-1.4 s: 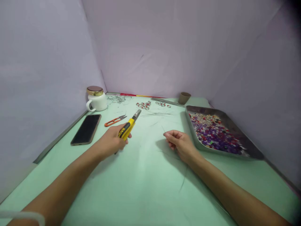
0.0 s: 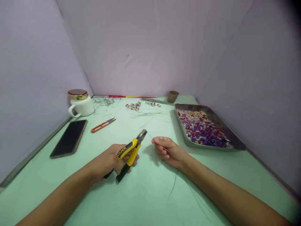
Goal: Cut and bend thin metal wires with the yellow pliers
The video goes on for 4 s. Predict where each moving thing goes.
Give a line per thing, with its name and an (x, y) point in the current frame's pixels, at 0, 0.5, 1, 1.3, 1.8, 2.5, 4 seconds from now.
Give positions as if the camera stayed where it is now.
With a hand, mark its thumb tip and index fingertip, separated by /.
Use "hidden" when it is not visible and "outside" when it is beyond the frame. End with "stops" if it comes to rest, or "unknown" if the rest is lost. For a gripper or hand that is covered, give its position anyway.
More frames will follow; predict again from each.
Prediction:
yellow and black pliers: (132, 149) (133, 149) (133, 148) (132, 146) (111, 128) (132, 148) (131, 148)
left hand: (123, 173)/(132, 160) (123, 171)/(134, 162) (121, 169)/(132, 162) (120, 165)/(134, 156) (113, 148)/(119, 132) (121, 168)/(127, 163) (119, 168)/(129, 164)

